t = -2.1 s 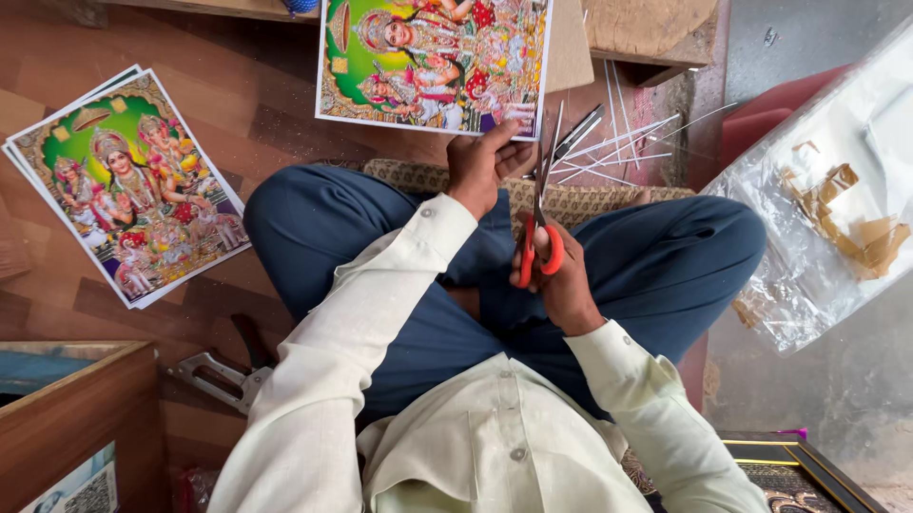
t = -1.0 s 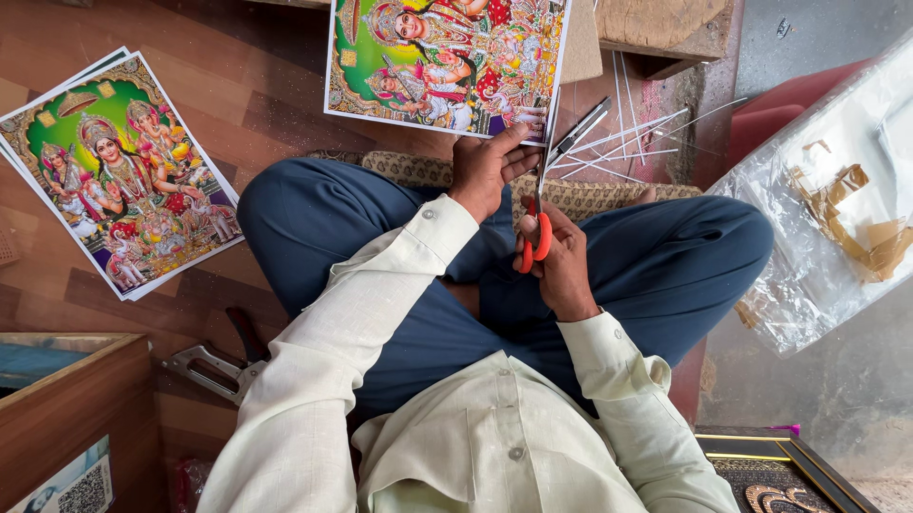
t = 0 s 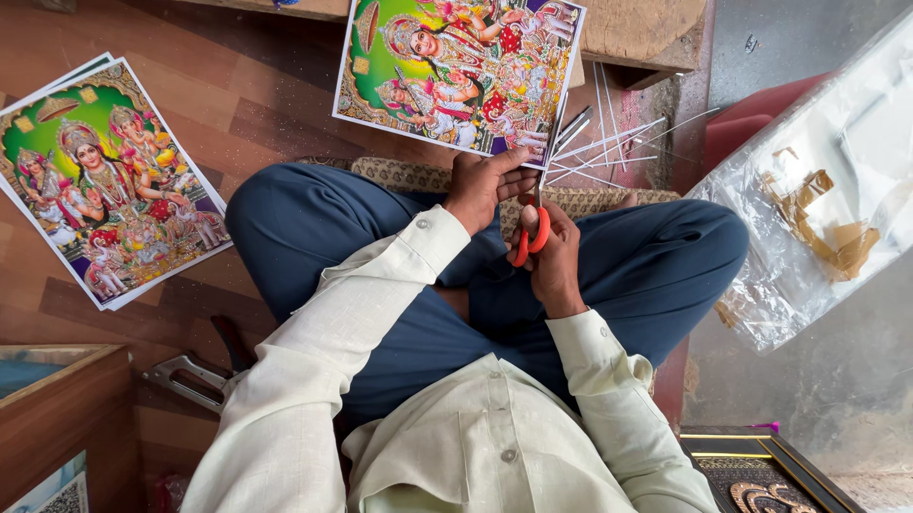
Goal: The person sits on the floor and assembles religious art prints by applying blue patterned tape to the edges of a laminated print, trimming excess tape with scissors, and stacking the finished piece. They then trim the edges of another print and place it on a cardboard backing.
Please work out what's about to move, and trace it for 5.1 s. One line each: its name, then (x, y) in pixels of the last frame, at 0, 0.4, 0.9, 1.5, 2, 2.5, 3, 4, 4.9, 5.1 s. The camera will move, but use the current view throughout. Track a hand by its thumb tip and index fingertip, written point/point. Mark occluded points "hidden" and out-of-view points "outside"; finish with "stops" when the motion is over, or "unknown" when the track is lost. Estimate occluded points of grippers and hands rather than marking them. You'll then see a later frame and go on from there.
colourful deity print: (459, 67) (463, 67) (472, 68) (476, 65) (480, 63) (483, 66) (485, 62) (463, 70) outside outside
orange-handled scissors: (538, 200) (538, 199) (550, 188) (561, 172) (565, 166) (574, 157) (583, 145) (557, 148) (463, 243) (466, 253)
left hand: (521, 153)/(526, 153) (523, 155)/(526, 154) (528, 160)/(533, 160) (531, 164)/(534, 163) (533, 167)/(533, 157) (538, 169)/(537, 160) (538, 171)/(536, 148) (499, 165)/(502, 149) (467, 111)/(455, 91) (425, 76)/(410, 53)
right hand: (528, 206)/(519, 197) (529, 207)/(519, 200) (539, 193)/(531, 203) (558, 173)/(544, 191) (562, 168)/(547, 182) (569, 156)/(551, 167) (581, 137)/(568, 163) (546, 142)/(534, 146) (470, 287)/(473, 270) (521, 202)/(522, 161)

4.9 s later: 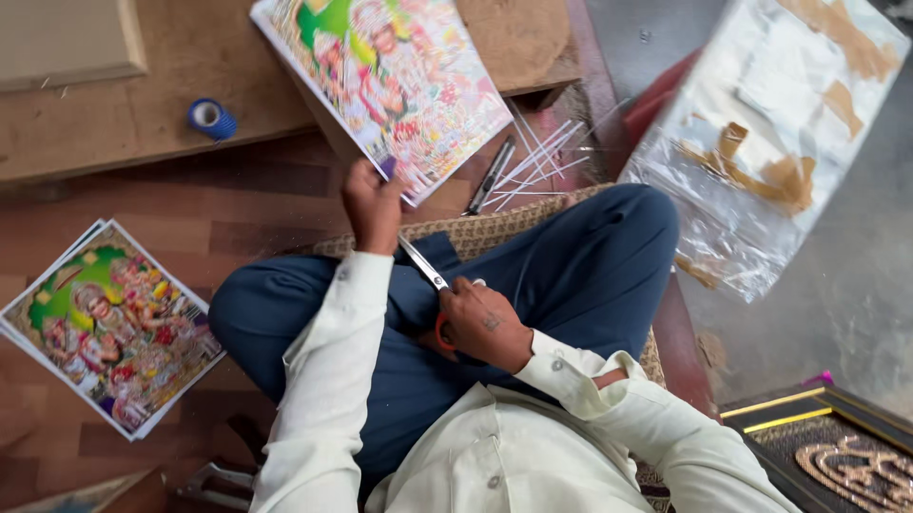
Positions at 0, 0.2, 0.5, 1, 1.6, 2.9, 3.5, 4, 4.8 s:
colourful deity print: (388, 71) (357, 72) (364, 79) (379, 85) (376, 74) (377, 81) (379, 83) (381, 92) (372, 68)
left hand: (403, 173)/(388, 160) (359, 156)/(341, 142) (352, 157)/(324, 131) (381, 174)/(330, 134) (371, 179)/(342, 141) (336, 159)/(323, 148) (338, 156)/(325, 146) (370, 174)/(330, 154) (267, 244)/(267, 235)
right hand: (456, 326)/(454, 310) (476, 234)/(463, 199) (460, 147)/(491, 111) (492, 139)/(500, 89) (464, 141)/(462, 112) (465, 122)/(462, 116) (465, 119)/(462, 116) (456, 147)/(465, 117) (485, 147)/(487, 141)

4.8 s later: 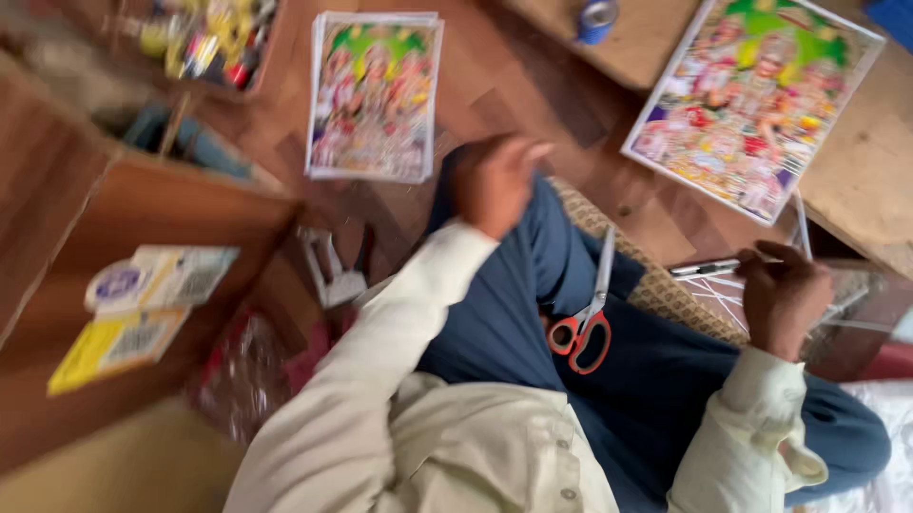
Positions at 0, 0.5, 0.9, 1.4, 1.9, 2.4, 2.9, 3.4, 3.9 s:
clear plastic sheet: hidden hidden hidden hidden hidden hidden outside (908, 335) (819, 93)
left hand: (533, 152)/(539, 146) (697, 258)/(708, 221) outside outside outside outside outside (689, 200)/(695, 189) (637, 86)/(629, 73)
right hand: (747, 250)/(753, 247) outside outside (800, 503)/(809, 505) outside outside outside unknown

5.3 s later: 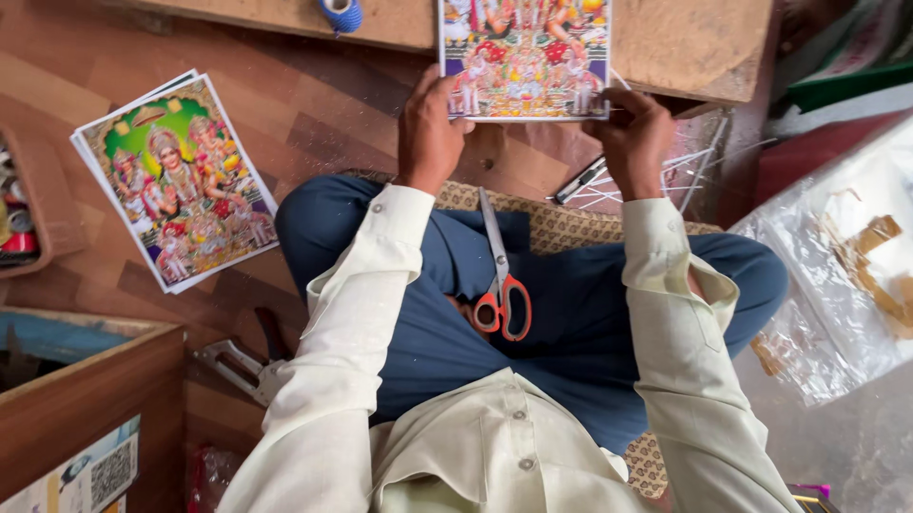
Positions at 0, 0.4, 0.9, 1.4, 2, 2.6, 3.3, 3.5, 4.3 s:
colourful deity print: (524, 46) (526, 37) (526, 31) (523, 30) (523, 28) (510, 26) (501, 13) stops
clear plastic sheet: (524, 48) (526, 37) (526, 31) (523, 30) (523, 28) (510, 26) (504, 13) stops
left hand: (467, 124)/(456, 75) (468, 122)/(459, 77) (472, 121)/(455, 74) (440, 89)/(431, 60) (437, 89)/(434, 62) (425, 93)/(425, 60) (420, 95)/(421, 63) (423, 95)/(413, 62) (453, 130)/(432, 84)
right hand: (586, 125)/(600, 97) (587, 122)/(604, 98) (586, 122)/(605, 98) (584, 125)/(610, 91) (585, 120)/(605, 91) (574, 120)/(593, 88) (559, 122)/(588, 89) (563, 116)/(581, 95) (572, 107)/(574, 96)

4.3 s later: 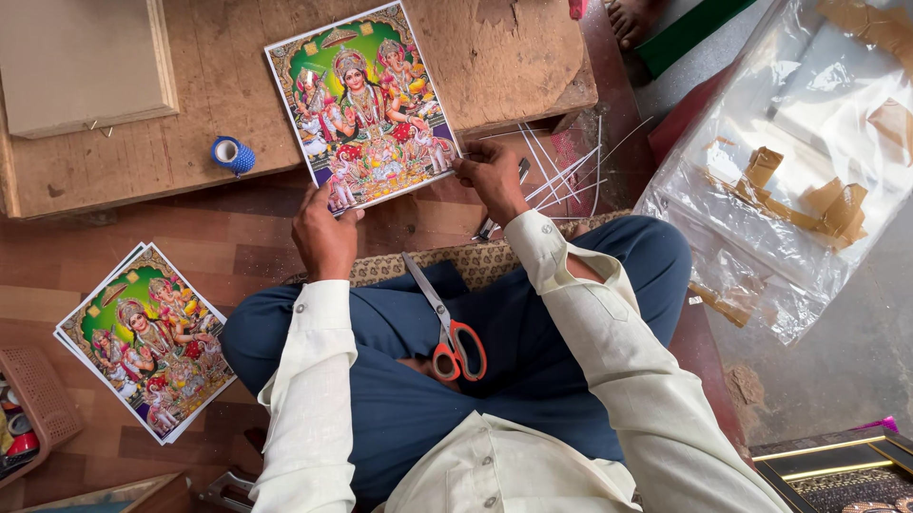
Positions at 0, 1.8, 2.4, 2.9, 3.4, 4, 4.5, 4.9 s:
colourful deity print: (364, 108) (386, 131) (376, 116) (378, 112) (379, 121) (379, 131) (388, 135) (389, 134)
orange-handled scissors: (447, 323) (447, 323) (447, 323) (442, 308) (496, 251) (498, 220) (496, 216) (491, 208)
clear plastic sheet: (364, 108) (386, 131) (376, 116) (378, 112) (379, 121) (379, 131) (388, 135) (389, 134)
right hand: (453, 159)/(455, 148) (465, 153)/(465, 149) (453, 287)/(450, 283) (445, 348)/(455, 323) (501, 256)/(488, 267) (493, 224)/(496, 243) (489, 224)/(488, 236) (485, 219)/(488, 233)

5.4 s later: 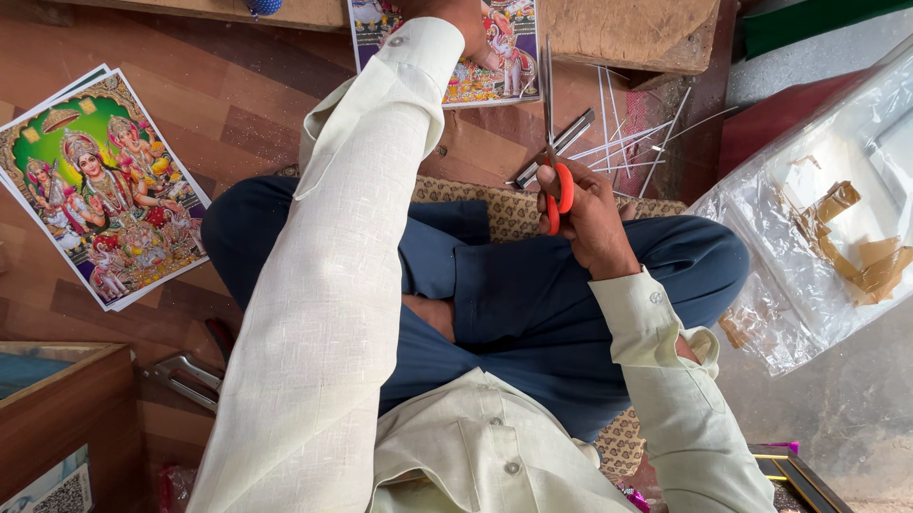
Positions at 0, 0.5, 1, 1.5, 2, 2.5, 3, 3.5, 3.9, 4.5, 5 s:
orange-handled scissors: (552, 157) (550, 156) (550, 156) (550, 151) (548, 138) (550, 139) (547, 139) (549, 156) stops
left hand: (497, 65)/(464, 25) (496, 63)/(463, 24) (495, 66)/(464, 28) (495, 64)/(472, 6) (494, 62)/outside (491, 68)/outside (484, 67)/outside (490, 67)/outside (497, 62)/outside (499, 61)/(471, 8) (498, 61)/(466, 8)
right hand: (547, 168)/(536, 170) (542, 168)/(533, 168) (540, 174)/(535, 163) (542, 162)/(533, 167) (540, 147)/(534, 152) (540, 151)/(534, 156) (539, 147)/(531, 155) (547, 163)/(528, 171) (550, 165)/(541, 190) (541, 158)/(528, 162) (538, 160)/(528, 166)

